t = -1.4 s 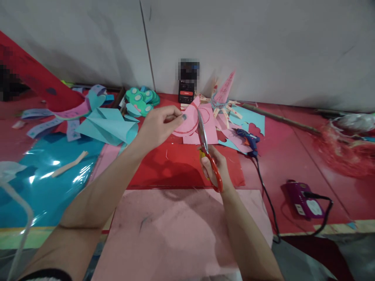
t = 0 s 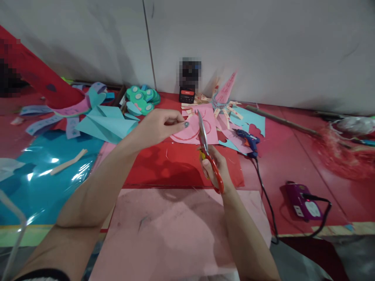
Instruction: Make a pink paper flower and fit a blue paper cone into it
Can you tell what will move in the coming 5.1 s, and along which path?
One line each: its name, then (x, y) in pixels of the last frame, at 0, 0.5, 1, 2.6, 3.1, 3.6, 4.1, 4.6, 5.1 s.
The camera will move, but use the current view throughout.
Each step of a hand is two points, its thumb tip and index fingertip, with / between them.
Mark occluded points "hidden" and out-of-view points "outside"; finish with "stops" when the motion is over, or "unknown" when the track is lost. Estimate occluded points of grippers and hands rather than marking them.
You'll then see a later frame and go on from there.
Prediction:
scissors with red and yellow handles: (205, 148) (204, 149) (204, 149) hidden hidden hidden (227, 142) (225, 142) (225, 146)
pink paper flower ring: (191, 128) (188, 127) (188, 126) (191, 129) (189, 129) (199, 143) (199, 144) (188, 135) (178, 142)
small pink paper semicircle: hidden hidden hidden hidden hidden (173, 122) (161, 126) stops
left hand: (188, 126)/(182, 131) (185, 123)/(180, 127) (183, 121)/(179, 125) (187, 125)/(183, 130) (186, 125)/(181, 129) (171, 120)/(174, 116) (195, 146)/(196, 141) (191, 143)/(193, 144) (172, 136)/(171, 132)

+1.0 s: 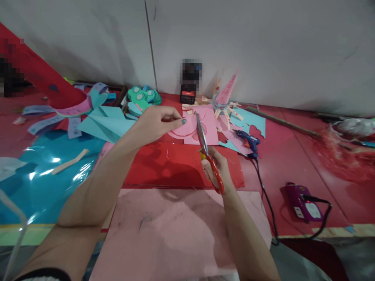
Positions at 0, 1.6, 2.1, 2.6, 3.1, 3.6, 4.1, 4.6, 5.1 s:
scissors with red and yellow handles: (204, 149) hidden hidden hidden (228, 142) (225, 143) (225, 146) (226, 154) (226, 154)
pink paper flower ring: (189, 126) (191, 130) (190, 130) (200, 143) (199, 145) (189, 136) (178, 142) (181, 151) (191, 157)
small pink paper semicircle: hidden hidden hidden (174, 122) (162, 127) stops
left hand: (184, 122)/(180, 126) (188, 126)/(184, 130) (187, 126)/(182, 130) (172, 120)/(175, 117) (196, 146)/(197, 142) (191, 144)/(193, 145) (173, 137)/(172, 133) (177, 145)/(174, 146) (186, 157)/(185, 159)

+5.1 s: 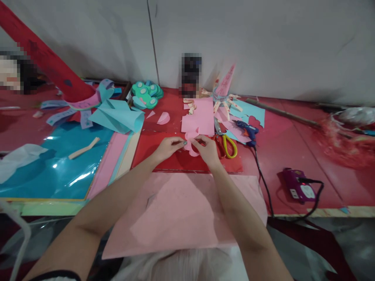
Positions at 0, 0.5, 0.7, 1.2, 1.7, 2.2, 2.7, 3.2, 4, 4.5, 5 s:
pink paper flower ring: (191, 143) (184, 136) (184, 140) (183, 140) (187, 148) (196, 141) (200, 144) (198, 149) (197, 152) (193, 142) (190, 138)
left hand: (187, 143)/(186, 146) (184, 139)/(178, 142) (184, 138)/(177, 141) (182, 136)/(175, 141) (186, 142)/(179, 145) (185, 138)/(178, 140) (179, 131)/(179, 135) (189, 143)/(181, 153) (190, 146)/(184, 150) (183, 136)/(179, 143) (181, 134)/(178, 141)
right hand: (190, 139)/(192, 143) (184, 145)/(187, 141) (189, 142)/(187, 140) (187, 146)/(187, 136) (189, 144)/(181, 140) (205, 130)/(199, 130) (208, 129)/(202, 129) (202, 132)/(195, 133) (198, 133)/(191, 136) (206, 131)/(202, 133) (202, 133)/(202, 139)

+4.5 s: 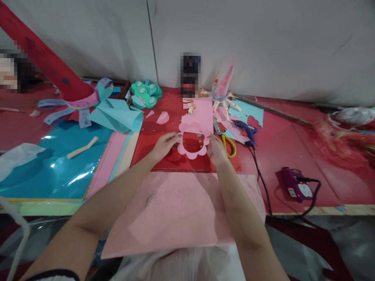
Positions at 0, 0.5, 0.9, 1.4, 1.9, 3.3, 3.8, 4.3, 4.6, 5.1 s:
pink paper flower ring: (193, 141) (190, 137) (191, 137) (192, 137) (192, 146) (189, 137) (190, 137) (192, 135) (193, 129) (192, 140)
left hand: (182, 135)/(178, 143) (181, 133)/(178, 140) (182, 133)/(178, 140) (182, 132)/(178, 139) (184, 137)/(181, 143) (178, 130)/(174, 137) (178, 131)/(174, 136) (179, 132)/(174, 137) (176, 130)/(175, 133) (179, 135)/(179, 138)
right hand: (206, 130)/(201, 132) (202, 132)/(201, 139) (203, 132)/(205, 140) (204, 130)/(208, 141) (199, 132)/(211, 145) (202, 130)/(201, 138) (205, 129)/(202, 141) (205, 130)/(205, 138) (215, 126)/(206, 133) (203, 132)/(205, 129)

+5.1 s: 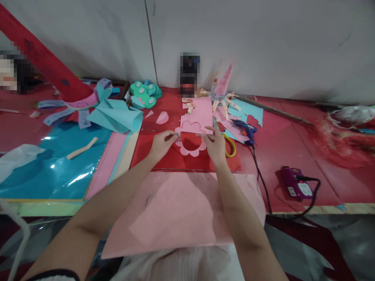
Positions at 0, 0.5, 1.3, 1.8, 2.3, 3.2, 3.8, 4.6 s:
pink paper flower ring: (191, 140) (200, 140) (202, 141) (204, 138) (204, 138) (202, 142) (202, 140) (183, 129)
light blue paper cone: (127, 118) (127, 118) (134, 107) (189, 135) (180, 138) stops
left hand: (179, 135)/(179, 138) (160, 127)/(162, 116) (154, 119)/(164, 125) (186, 150)/(182, 122) (186, 151)/(177, 119) (187, 153)/(175, 118) (181, 146)/(176, 117) (150, 122)/(165, 124)
right hand: (202, 132)/(204, 128) (212, 134)/(211, 131) (212, 129)/(210, 126) (185, 141)/(188, 130) (181, 154)/(185, 128) (211, 138)/(214, 138) (212, 135)/(213, 137) (200, 128)/(201, 133)

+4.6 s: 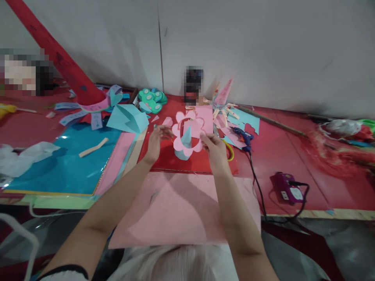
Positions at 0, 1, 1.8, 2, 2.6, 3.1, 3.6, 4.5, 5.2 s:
pink paper flower ring: (189, 133) (182, 153) (183, 155) (183, 156) (184, 156) (181, 155) stops
left hand: (159, 126)/(170, 128) (178, 147)/(178, 133) (181, 161)/(180, 135) (182, 162)/(181, 138) (185, 158)/(183, 132) (165, 135)/(170, 126) (186, 159)/(181, 131) (183, 159)/(183, 133) (182, 158)/(184, 139)
right hand: (202, 133)/(203, 138) (197, 151)/(195, 149) (195, 150)/(193, 149) (193, 152)/(190, 150) (194, 154)/(191, 150) (197, 152)/(195, 148) (194, 150)/(193, 148) stops

